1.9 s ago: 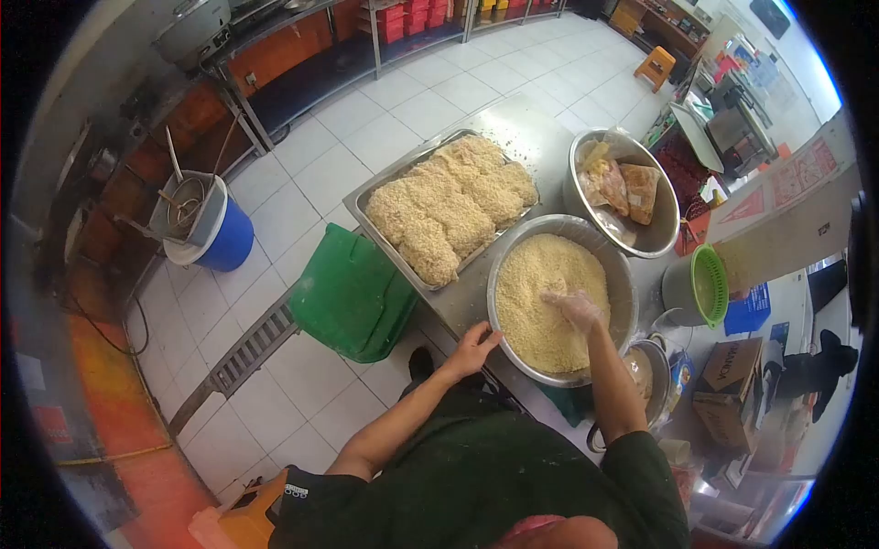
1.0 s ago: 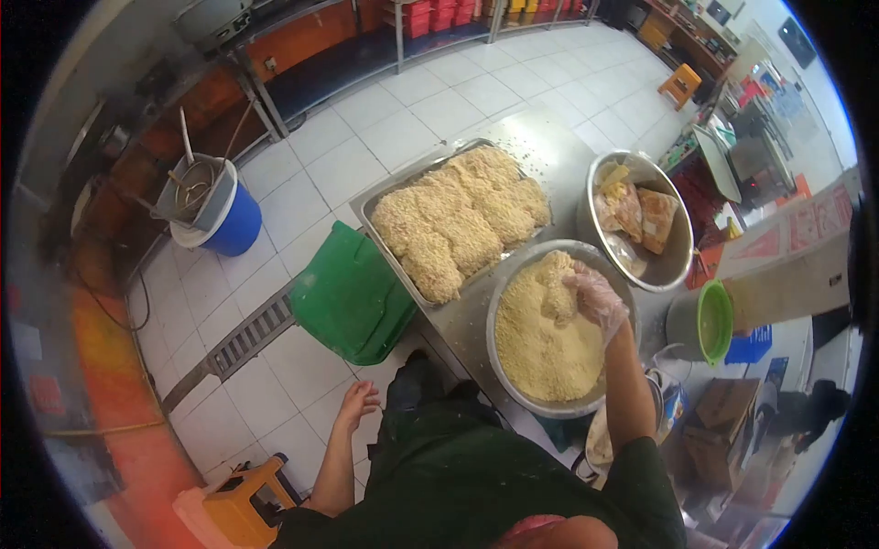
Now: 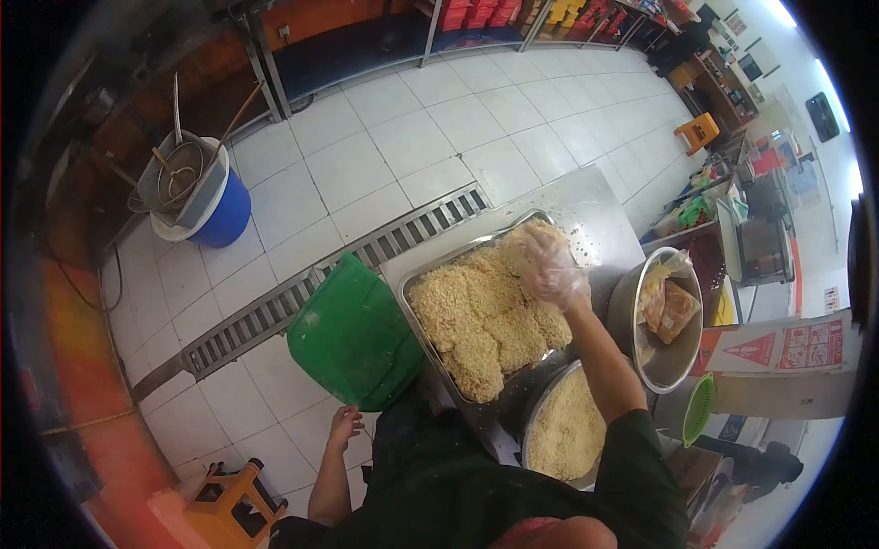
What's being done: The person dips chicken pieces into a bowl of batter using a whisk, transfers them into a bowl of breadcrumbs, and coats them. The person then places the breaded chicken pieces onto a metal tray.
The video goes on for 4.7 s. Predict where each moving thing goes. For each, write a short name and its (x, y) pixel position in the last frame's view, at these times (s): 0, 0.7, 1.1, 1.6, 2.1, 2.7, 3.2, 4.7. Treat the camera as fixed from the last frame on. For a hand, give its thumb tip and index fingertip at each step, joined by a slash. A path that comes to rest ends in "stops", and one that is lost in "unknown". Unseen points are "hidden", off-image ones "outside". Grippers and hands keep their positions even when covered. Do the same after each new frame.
metal tongs: hidden hidden (606, 508) (632, 511) (617, 513) (621, 538) (613, 521) (623, 527)
chicken piece: (522, 247) (544, 243) stops
left hand: (356, 407)/(355, 409) (378, 412)/(372, 413) (418, 411)/(412, 412) (420, 420)/(413, 414) (420, 417)/(412, 412) (417, 412)/(412, 414) (417, 416)/(413, 414) (413, 417)/(402, 411)
right hand: (527, 260)/(524, 239) (644, 433)/(665, 413) (604, 518)/(612, 519) (629, 526)/(637, 516) (613, 532)/(617, 524) outside/(624, 543) (609, 540)/(612, 534) outside/(618, 542)

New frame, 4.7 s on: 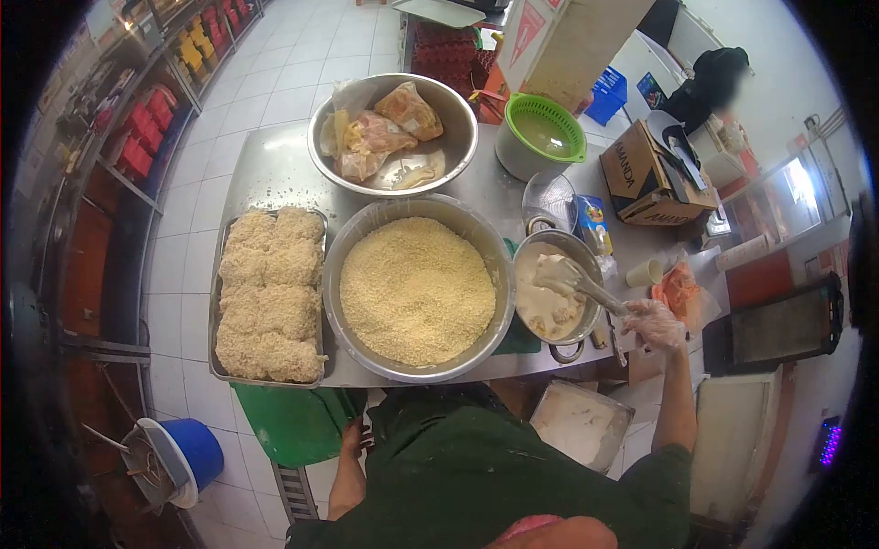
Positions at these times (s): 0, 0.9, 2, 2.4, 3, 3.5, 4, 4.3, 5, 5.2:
metal tongs: (604, 298) (602, 328) (605, 307) (585, 314) (609, 310) (592, 329) (580, 301) (610, 298) (641, 281) (643, 280)
chicken piece: hidden hidden hidden hidden hidden hidden (545, 274) (561, 271) (579, 251) (582, 248)
right hand: (628, 324)/(624, 313) (635, 353)/(632, 326) (624, 333)/(627, 319) (610, 338)/(614, 322) (627, 340)/(632, 319) (614, 355)/(624, 321) (604, 327)/(606, 318) (633, 329)/(633, 318) (681, 324)/(674, 306) (677, 327)/(676, 308)

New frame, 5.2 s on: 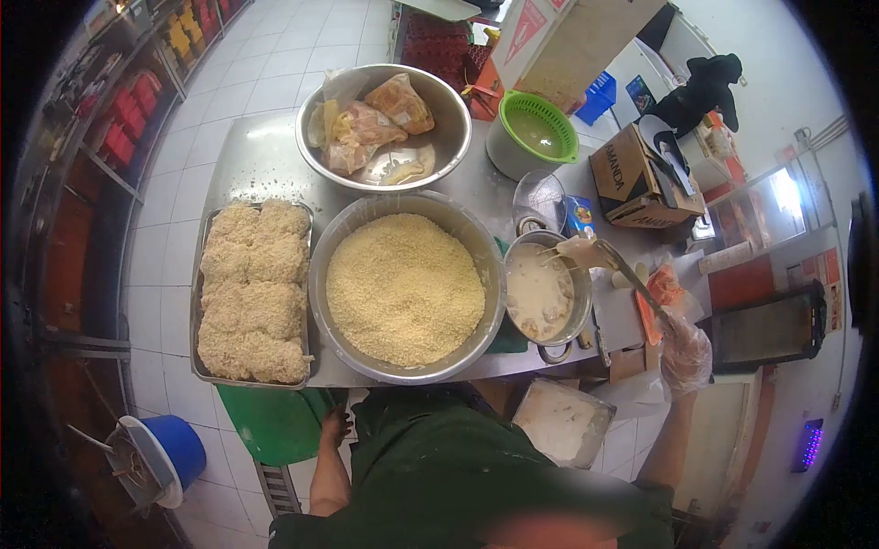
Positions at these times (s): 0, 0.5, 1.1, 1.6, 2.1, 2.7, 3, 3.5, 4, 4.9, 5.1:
metal tongs: (641, 290) (574, 291) (555, 304) (525, 349) (525, 349) (525, 349) (525, 349) (525, 349) (525, 349) hidden hidden
chicken piece: (580, 254) (517, 255) (404, 304) (404, 304) (404, 304) (416, 301) (389, 304) (396, 294) (399, 284) (424, 288) (420, 269)
left hand: (342, 404)/(344, 405) (341, 409)/(341, 411) (341, 410)/(344, 411) (360, 363)/(358, 356) (357, 363)/(359, 358) (358, 364)/(360, 353) (357, 364)/(358, 351) (353, 362)/(358, 352) (353, 359)/(354, 345) (353, 370)/(355, 360) (345, 403)/(348, 390)
right hand: (669, 333)/(668, 315) (623, 327)/(618, 312) (598, 331)/(602, 314) (455, 323)/(440, 279) (396, 310)/(394, 264) (411, 305)/(423, 284) (417, 328)/(418, 286) (397, 307)/(399, 280) (370, 297)/(375, 255) (419, 301)/(426, 278) (408, 291)/(403, 277)

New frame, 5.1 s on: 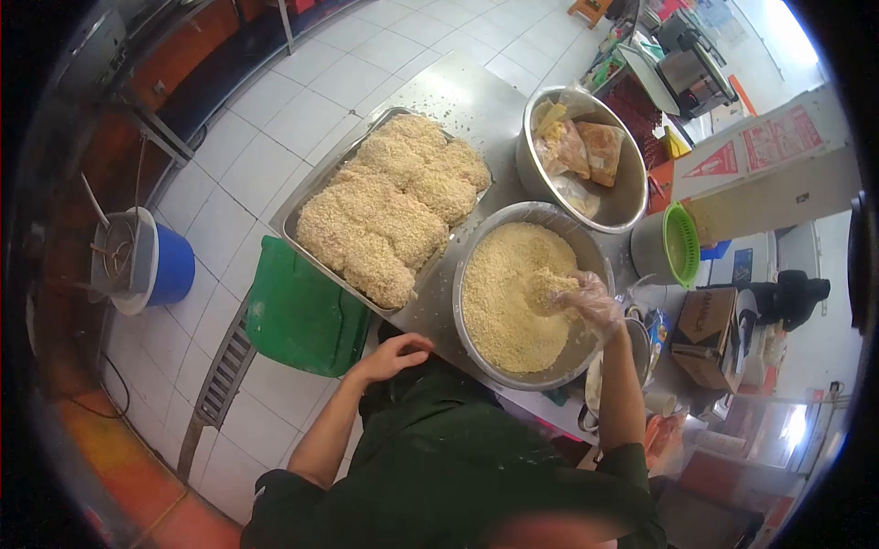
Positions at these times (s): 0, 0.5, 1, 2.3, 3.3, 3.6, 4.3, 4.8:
metal tongs: hidden hidden hidden hidden (652, 380) (633, 369) (646, 398) (664, 393)
chicken piece: (552, 290) (444, 147) (427, 145) (445, 158) stops
chicken piece: hidden hidden hidden hidden hidden hidden (614, 356) (631, 370)
left hand: (426, 356)/(431, 345) (342, 362)/(343, 364) (340, 371)/(342, 377) (347, 372)/(347, 375) (375, 354)/(373, 357) stops
right hand: (557, 303)/(553, 289) (445, 130)/(448, 132) (423, 130)/(439, 123) (509, 157)/(501, 131) (637, 401)/(649, 385) (625, 390)/(626, 383) (642, 428)/(642, 420) (670, 416)/(673, 399)

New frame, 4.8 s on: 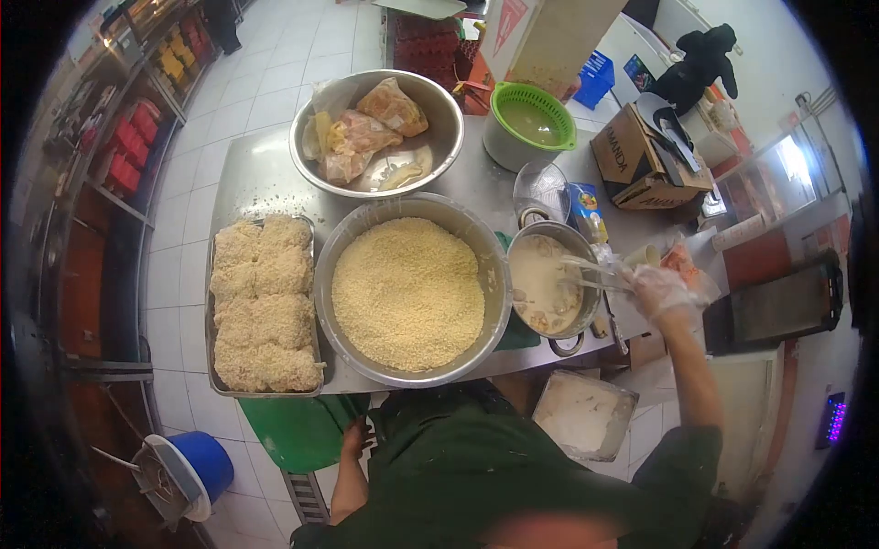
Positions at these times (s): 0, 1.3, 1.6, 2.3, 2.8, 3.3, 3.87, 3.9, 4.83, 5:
metal tongs: (604, 277) (600, 278) (581, 272) (563, 298) (571, 306) stops
chicken piece: (566, 272) (545, 259) (515, 240) (402, 294) (402, 294) (405, 288) (391, 300) (391, 300) (406, 281) (407, 276)
left hand: (362, 417)/(363, 419) (365, 414)/(365, 412) (363, 423)/(364, 423) (365, 420)/(366, 418) (368, 371)/(366, 369) stops
right hand: (637, 287)/(629, 267) (642, 298)/(632, 286) (620, 298)/(608, 281) (580, 316)/(582, 291) (423, 339)/(436, 294) (423, 296)/(424, 268) (408, 325)/(409, 292) (407, 334)/(410, 298) (387, 283)/(400, 239) (410, 287)/(412, 257)

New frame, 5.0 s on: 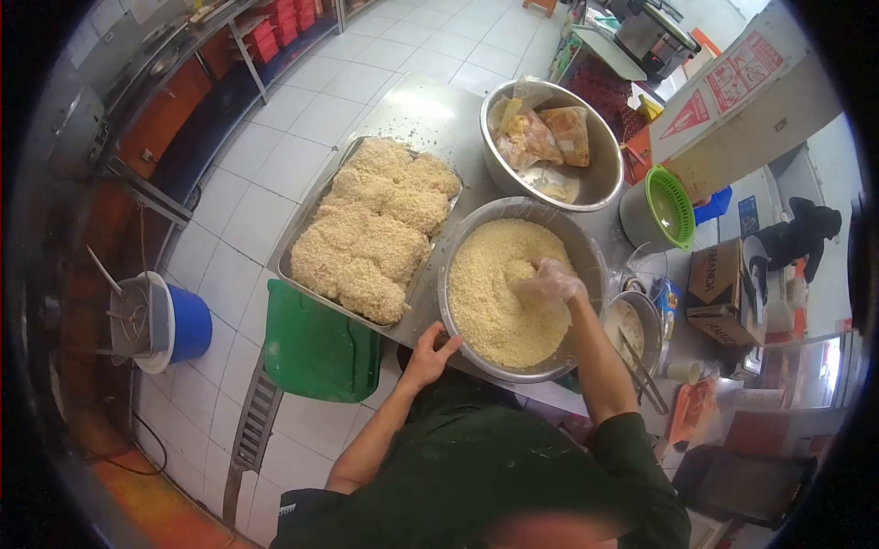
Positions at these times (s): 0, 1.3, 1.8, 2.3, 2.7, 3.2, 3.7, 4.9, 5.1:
chicken piece: (523, 276) (507, 274) (507, 274) (507, 274) (507, 283) (514, 260) (484, 207) (425, 171) (425, 171)
left hand: (460, 336)/(456, 332) (459, 337)/(455, 328) (460, 337)/(457, 332) (460, 338)/(457, 332) (459, 336)/(454, 329) (457, 344)/(453, 333) (373, 378)/(375, 370) (372, 406)/(375, 407) (374, 399)/(375, 402)
right hand: (524, 286)/(534, 263) (493, 261)/(510, 236) (486, 267)/(515, 235) (485, 278)/(500, 245) (491, 285)/(519, 279) (514, 275)/(514, 267) (493, 213)/(484, 206) (427, 158)/(426, 132) (571, 249)/(570, 215)

